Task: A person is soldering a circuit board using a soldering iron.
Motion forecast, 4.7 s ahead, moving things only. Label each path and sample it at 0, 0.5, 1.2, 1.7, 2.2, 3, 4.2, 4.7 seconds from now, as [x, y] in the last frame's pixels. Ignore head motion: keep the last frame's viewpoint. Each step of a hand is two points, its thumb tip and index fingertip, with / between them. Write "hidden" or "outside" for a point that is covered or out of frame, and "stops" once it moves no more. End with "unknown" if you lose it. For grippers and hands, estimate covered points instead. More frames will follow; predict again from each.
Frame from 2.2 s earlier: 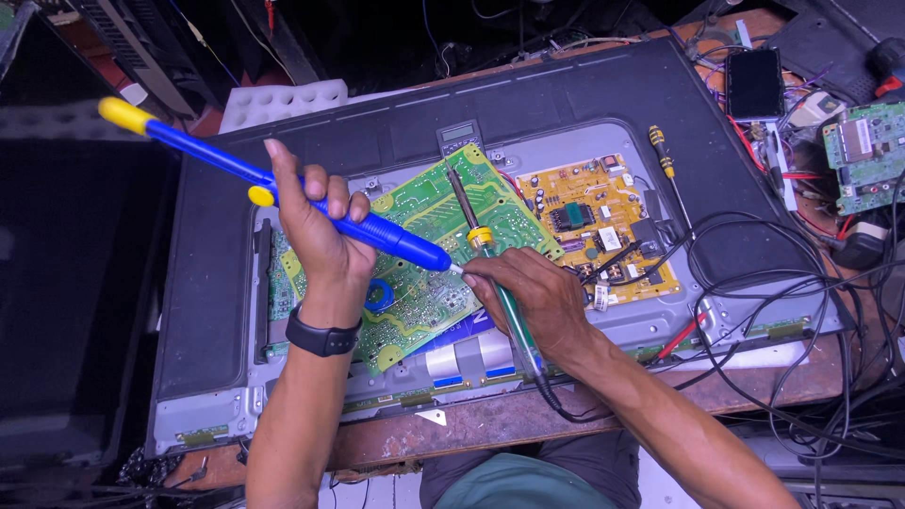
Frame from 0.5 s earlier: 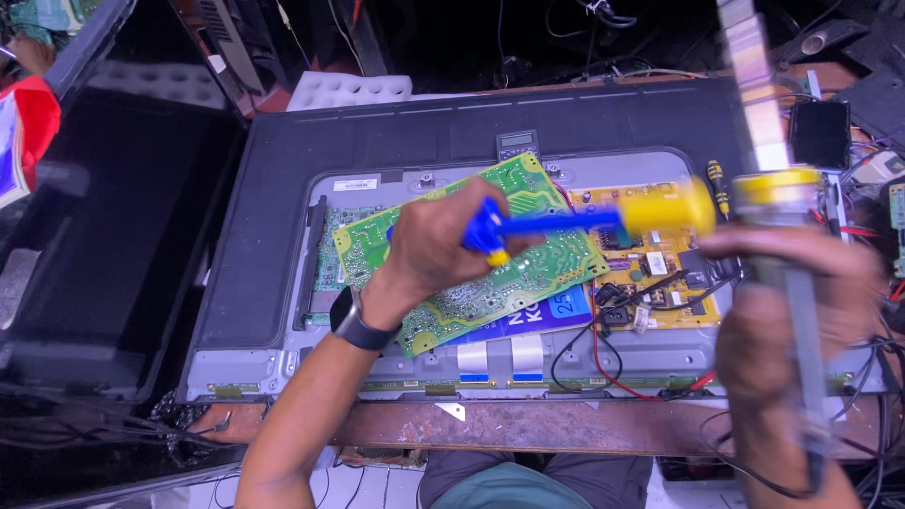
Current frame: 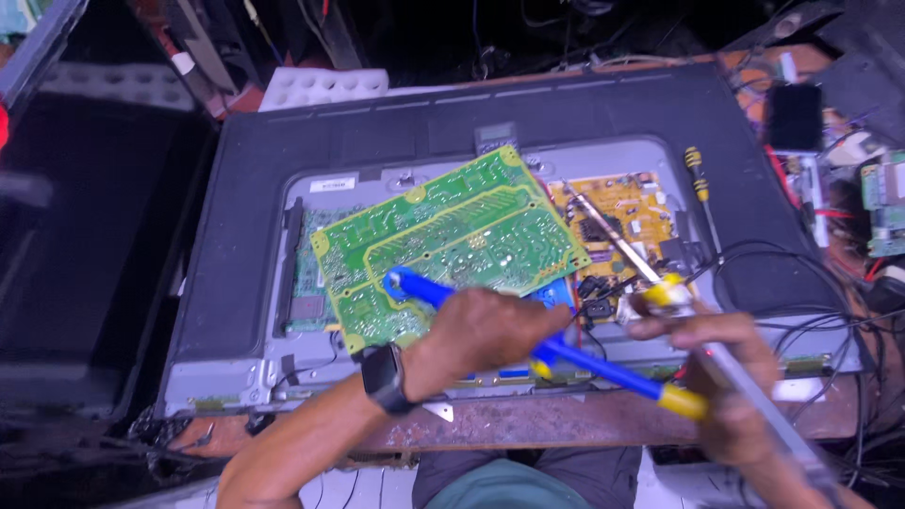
blue and yellow desoldering pump: [544, 345] [550, 341] [376, 168] [289, 156] [303, 167] [303, 181] [368, 172] [385, 175]
green-handled soldering iron: [686, 322] [637, 316] [686, 240] [511, 268] [523, 264] [617, 444] [565, 346] [556, 301]
left hand: [563, 335]/[545, 327] [604, 342]/[600, 346] [463, 168]/[414, 158] [304, 109]/[300, 123] [315, 120]/[312, 143] [310, 139]/[325, 180] [390, 169]/[380, 146] [429, 172]/[407, 155]
right hand: [731, 411]/[678, 344] [633, 346]/[620, 329] [629, 268]/[646, 237] [491, 278]/[482, 267] [504, 283]/[494, 274] [616, 490]/[600, 461] [550, 347]/[538, 316] [542, 311]/[532, 286]

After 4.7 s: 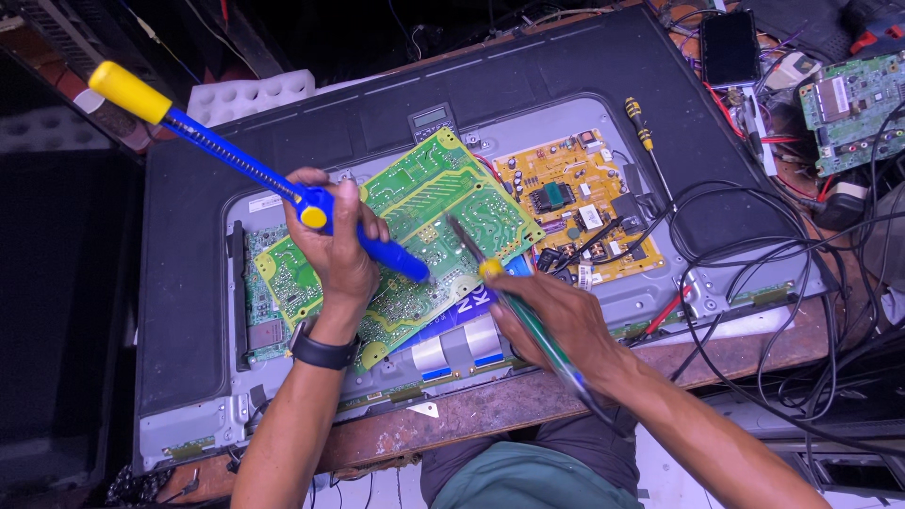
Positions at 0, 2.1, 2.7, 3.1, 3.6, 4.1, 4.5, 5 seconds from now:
blue and yellow desoldering pump: [304, 199] [416, 239] [414, 231] [430, 241] [429, 241] [432, 247] stops
green-handled soldering iron: [509, 294] [441, 222] [441, 213] [468, 217] [463, 214] [468, 224] [469, 223] [464, 229]
black smartphone: [728, 48] [707, 76] [677, 130] [693, 126] stops
left hand: [349, 188]/[324, 173] [457, 247]/[434, 234] [457, 240]/[432, 228] [483, 254]/[454, 243] [482, 248]/[452, 239] [486, 257]/[460, 249] [486, 254]/[461, 248] [479, 261]/[454, 251]
right hand: [497, 307]/[483, 283] [677, 60]/[696, 74] [639, 154]/[721, 112] [498, 274]/[507, 266] [502, 294]/[516, 292] [633, 187]/[689, 150] [541, 257]/[581, 161] [625, 179]/[691, 110]

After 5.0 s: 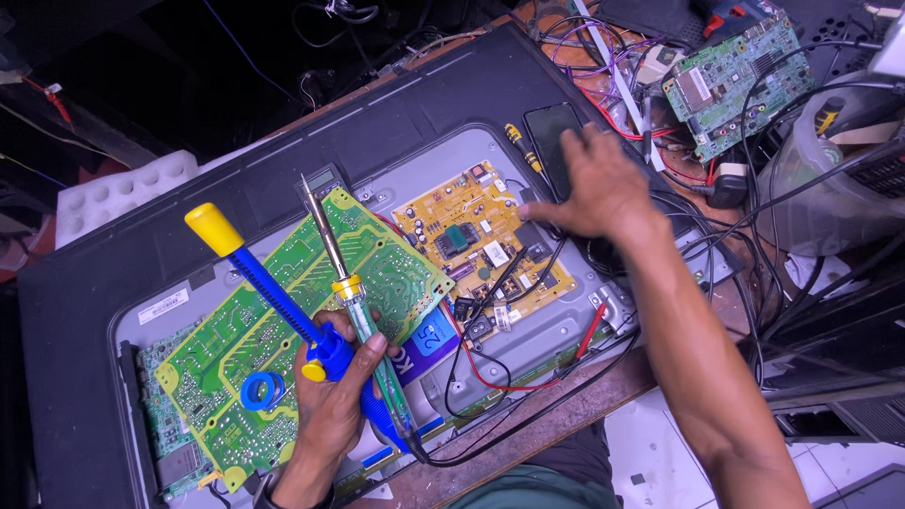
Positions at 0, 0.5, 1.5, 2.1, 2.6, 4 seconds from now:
blue and yellow desoldering pump: [321, 344] [322, 342] [331, 346] [324, 356] [319, 348] [346, 348]
green-handled soldering iron: [358, 311] [358, 310] [369, 314] [362, 321] [357, 313] [384, 313]
left hand: [381, 341]/[352, 337] [383, 339]/[354, 336] [392, 343]/[363, 343] [386, 353]/[357, 350] [374, 342]/[352, 339] [400, 355]/[376, 340]
right hand: [519, 212]/[567, 130] [533, 209]/[563, 131] [528, 173]/[589, 118] [535, 180]/[595, 122] [395, 365]/[378, 289] [605, 154]/[586, 131]

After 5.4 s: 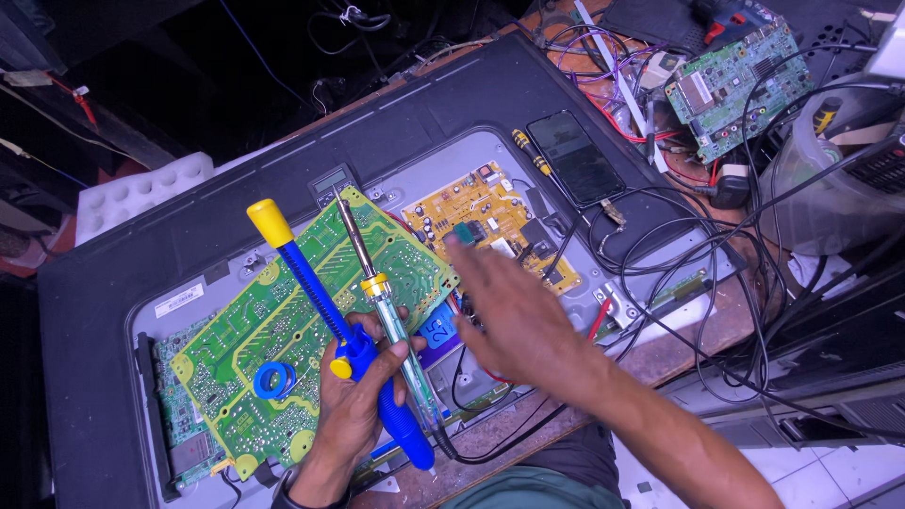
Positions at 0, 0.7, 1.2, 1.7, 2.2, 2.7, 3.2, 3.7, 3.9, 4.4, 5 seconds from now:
blue and yellow desoldering pump: [348, 344] [331, 355] [346, 345] [331, 361] [266, 457] [330, 411] [323, 413] [325, 411] [317, 415] [319, 411] [308, 433]
green-handled soldering iron: [386, 310] [367, 316] [380, 307] [371, 314] [466, 321] [347, 379] [346, 383] [347, 379] [340, 382] [340, 379] [327, 399]
black smartphone: [574, 158] [574, 158] [574, 158] [574, 158] [574, 158] [574, 158] [562, 153] [567, 148] [568, 153] [602, 118] [597, 100]
left hand: [405, 347]/[380, 333] [392, 352]/[363, 342] [404, 345]/[376, 338] [392, 359]/[369, 344] [330, 453]/[318, 438] [384, 411]/[364, 392] [375, 409]/[377, 398] [376, 407]/[374, 389] [368, 410]/[365, 391] [372, 407]/[364, 389] [365, 423]/[351, 405]
right hand: [452, 320]/[450, 237] [414, 363]/[360, 314] [423, 353]/[377, 304] [411, 356]/[358, 333] [465, 348]/[459, 320] [387, 409]/[350, 375] [538, 183]/[601, 114] [545, 183]/[592, 133] [546, 184]/[592, 120] [577, 144]/[613, 98] [571, 120]/[619, 95]

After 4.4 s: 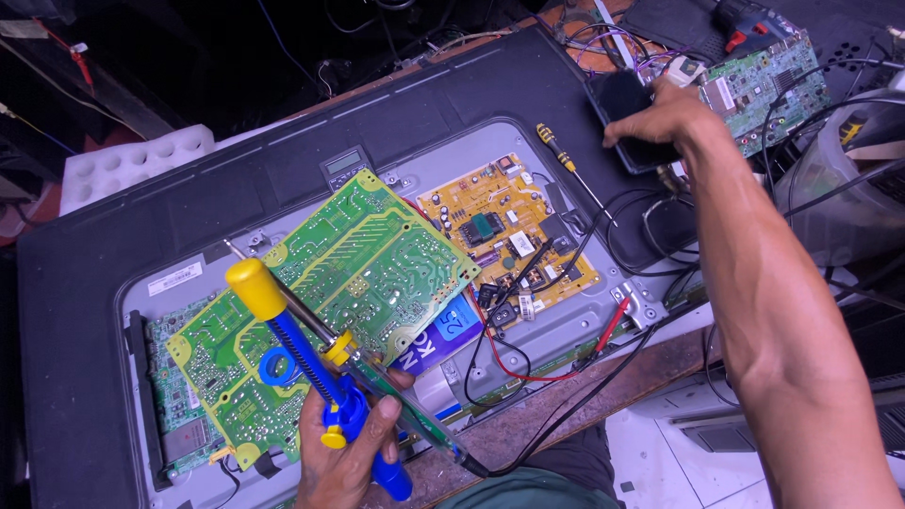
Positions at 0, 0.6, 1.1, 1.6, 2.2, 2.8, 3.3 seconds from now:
blue and yellow desoldering pump: [338, 400] [326, 423] [304, 434] [316, 426] [316, 393] [313, 307] [328, 312]
green-handled soldering iron: [361, 368] [346, 387] [328, 400] [345, 391] [469, 352] [490, 409] [481, 393]
black smartphone: [631, 116] [621, 99] [617, 113] [589, 122] stops
left hand: [395, 397]/[384, 379] [386, 414]/[369, 395] [363, 425]/[349, 405] [377, 419]/[366, 406] [364, 414]/[356, 388] [327, 332]/[315, 310] [343, 322]/[333, 305]
right hand: [604, 141]/[640, 97] [593, 118]/[641, 96] [601, 111]/[655, 87] [427, 296]/[412, 245] [484, 410]/[479, 351] [512, 436]/[496, 400] [496, 415]/[482, 384]

